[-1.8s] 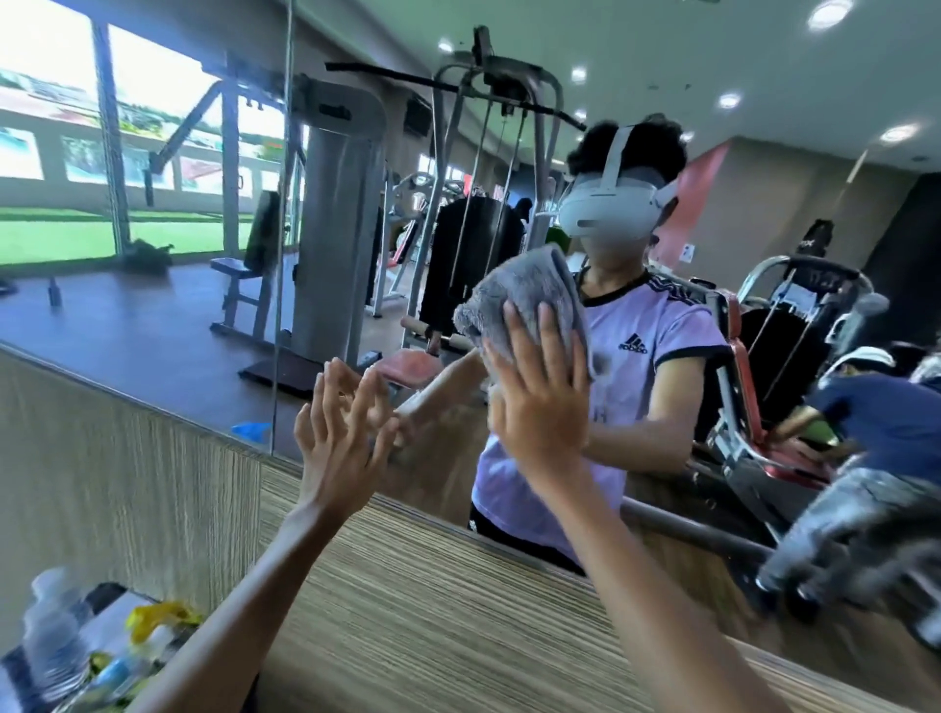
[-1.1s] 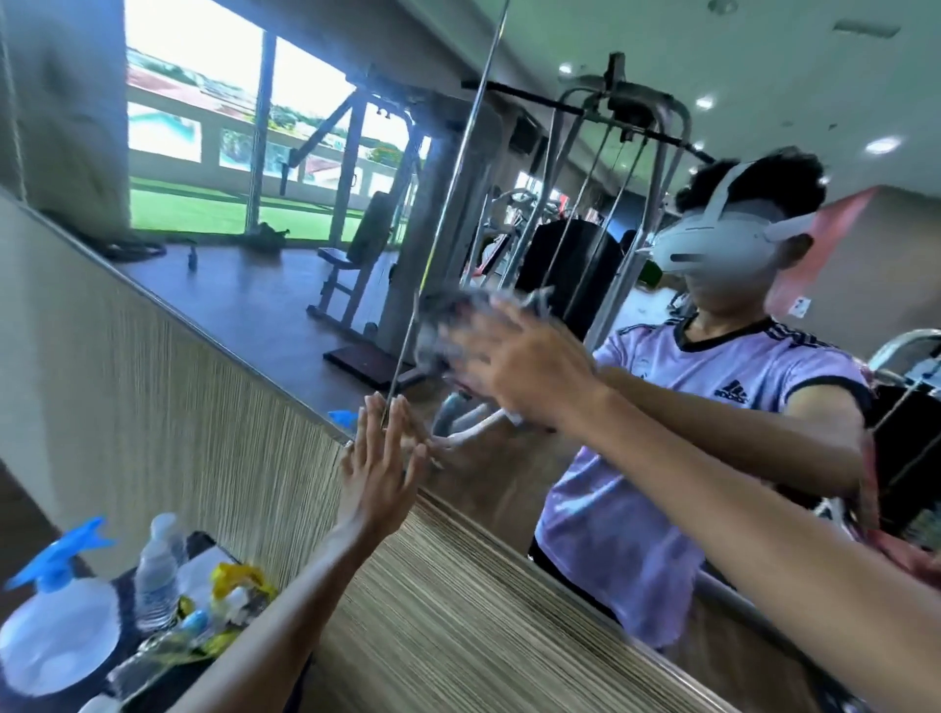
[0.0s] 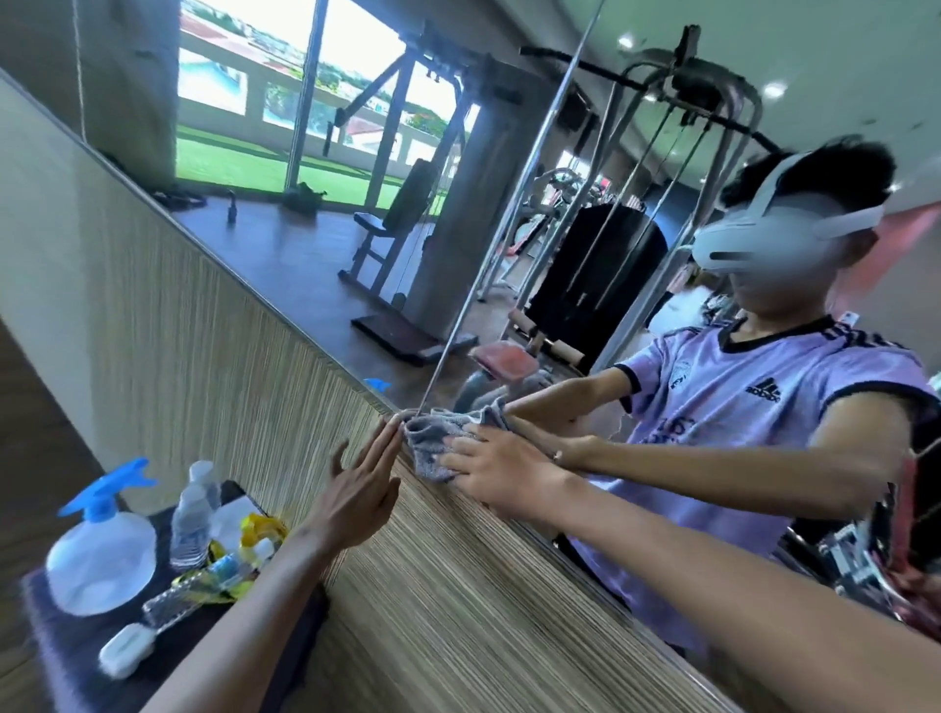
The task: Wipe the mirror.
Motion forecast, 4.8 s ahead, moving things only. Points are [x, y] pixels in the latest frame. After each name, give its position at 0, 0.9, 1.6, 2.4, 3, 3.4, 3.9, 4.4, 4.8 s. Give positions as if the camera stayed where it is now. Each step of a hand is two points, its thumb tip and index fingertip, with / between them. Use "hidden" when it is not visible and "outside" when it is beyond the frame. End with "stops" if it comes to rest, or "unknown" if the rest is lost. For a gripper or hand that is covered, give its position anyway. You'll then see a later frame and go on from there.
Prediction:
gray cleaning rag: [445, 441] [501, 481] [601, 571] [625, 599] outside outside outside outside outside
left hand: [392, 482]/[397, 432] [401, 485]/[398, 420] [487, 519]/[456, 466] [542, 562]/[505, 513] [682, 668]/[616, 605] [717, 702]/[653, 640] outside outside outside
right hand: [474, 465]/[469, 469] [512, 530]/[491, 510] [594, 617]/[564, 576] [654, 671]/[620, 643] outside outside outside outside outside

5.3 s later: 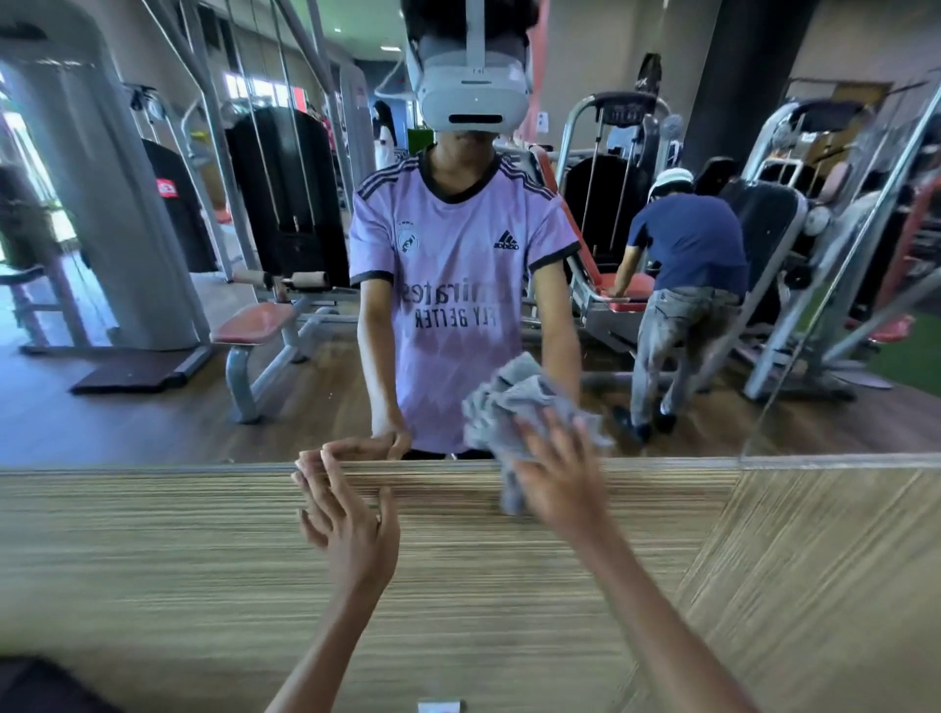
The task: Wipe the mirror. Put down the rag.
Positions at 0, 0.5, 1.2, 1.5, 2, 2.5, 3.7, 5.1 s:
gray cleaning rag: [526, 423] [403, 382] [351, 467] [368, 528] [363, 612] [98, 699] outside outside
left hand: [384, 487]/[320, 453] [371, 502]/[320, 466] [301, 494]/[325, 486] [349, 519]/[372, 497] [345, 597]/[351, 575] outside unknown
right hand: [520, 454]/[512, 430] [367, 427]/[345, 393] [365, 479]/[351, 420] [367, 500]/[349, 481] [334, 581]/[326, 589] outside/[56, 694] outside outside

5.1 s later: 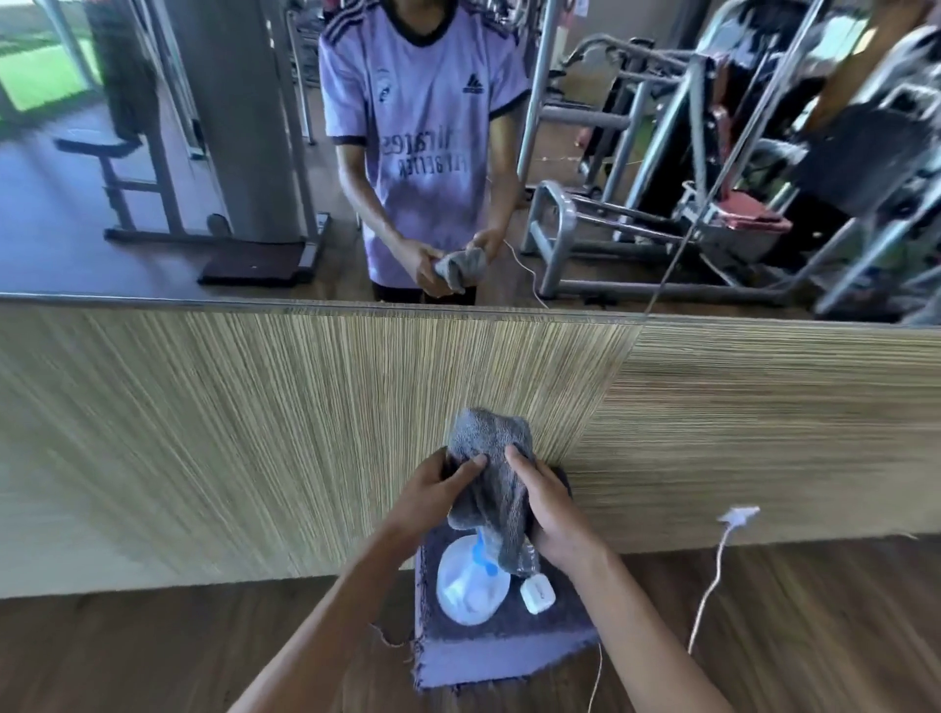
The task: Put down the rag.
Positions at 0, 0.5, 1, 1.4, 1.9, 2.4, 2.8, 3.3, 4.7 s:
gray cleaning rag: [491, 478] [500, 475] [505, 446] [518, 474] [527, 475] [511, 457] [514, 408] [522, 389] [507, 437]
left hand: [484, 462]/[478, 470] [474, 445]/[471, 428] [486, 415]/[465, 402] [526, 474]/[518, 415] [471, 429]/[480, 424] [445, 439]/[429, 427] [423, 394]/[410, 382] [409, 355]/[397, 341] [448, 377]/[427, 376]
right hand: [501, 451]/[483, 452] [528, 450]/[520, 436] [550, 403]/[540, 414] [524, 416]/[519, 418] [549, 419]/[554, 433] [556, 409]/[570, 408] [585, 376]/[589, 381] [601, 363]/[594, 344] [593, 389]/[582, 395]

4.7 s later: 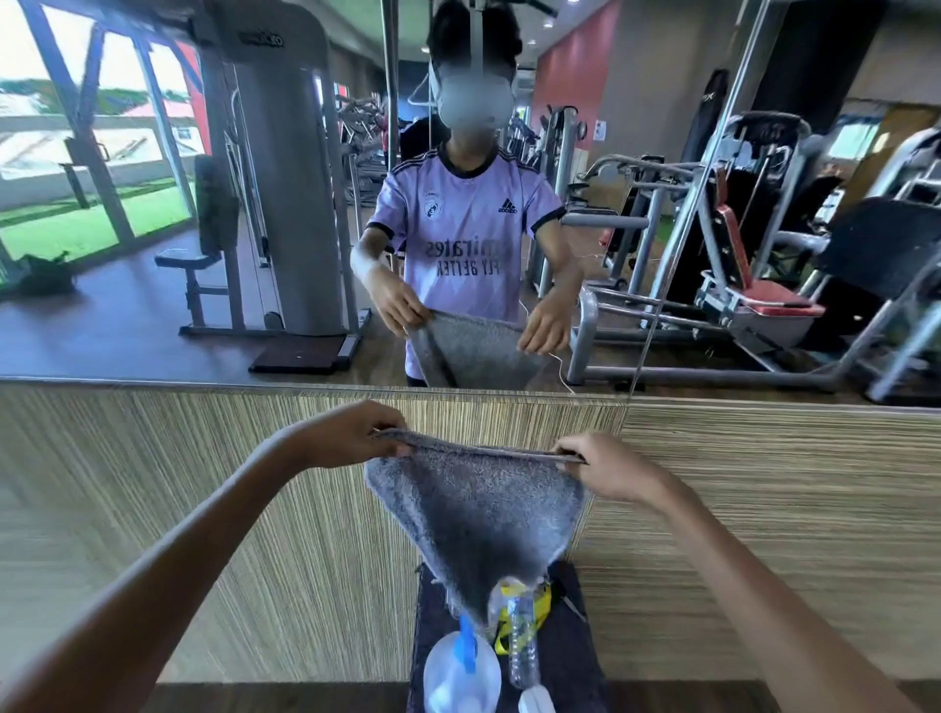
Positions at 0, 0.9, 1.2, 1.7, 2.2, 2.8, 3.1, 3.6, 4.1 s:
gray cleaning rag: [476, 515] [473, 453] [467, 496] [473, 492] [445, 476] [462, 449] [468, 470] [472, 618] [457, 627]
left hand: [417, 453]/[401, 452] [380, 396]/[378, 402] [470, 392]/[473, 421] [481, 413]/[492, 409] [443, 373]/[451, 387] [415, 373]/[410, 376] [419, 398]/[412, 398] [414, 601]/[410, 607] [413, 586]/[405, 602]
right hand: [566, 469]/[555, 475] [575, 410]/[592, 421] [495, 401]/[504, 421] [509, 382]/[482, 404] [497, 440]/[502, 435] [529, 383]/[525, 377] [534, 399]/[524, 383] [538, 599]/[533, 590] [512, 589]/[511, 592]

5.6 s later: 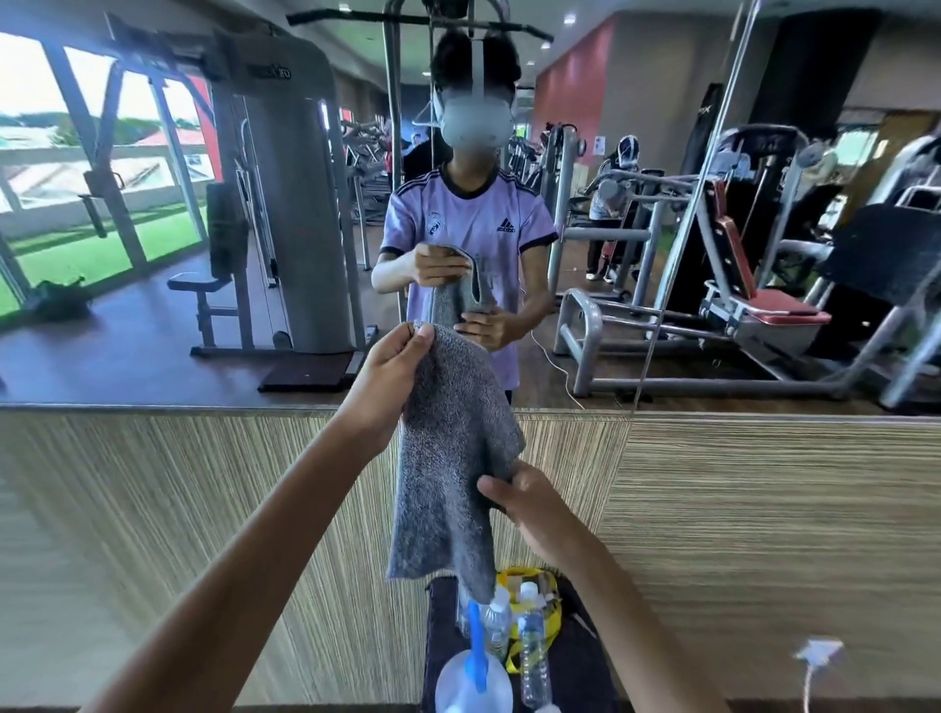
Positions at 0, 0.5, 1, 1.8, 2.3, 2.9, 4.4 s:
gray cleaning rag: [453, 456] [475, 477] [478, 512] [465, 530] [466, 472] [466, 460] [473, 645]
left hand: [431, 328]/[441, 348] [423, 364]/[445, 379] [443, 467]/[442, 439] [435, 518]/[435, 467] [441, 426]/[439, 418] [428, 410]/[439, 418] [438, 616]/[436, 639]
right hand: [473, 484]/[463, 469] [504, 424]/[483, 423] [507, 457]/[499, 466] [512, 489]/[509, 463] [509, 430]/[505, 408] [512, 402]/[506, 412] [519, 613]/[511, 631]

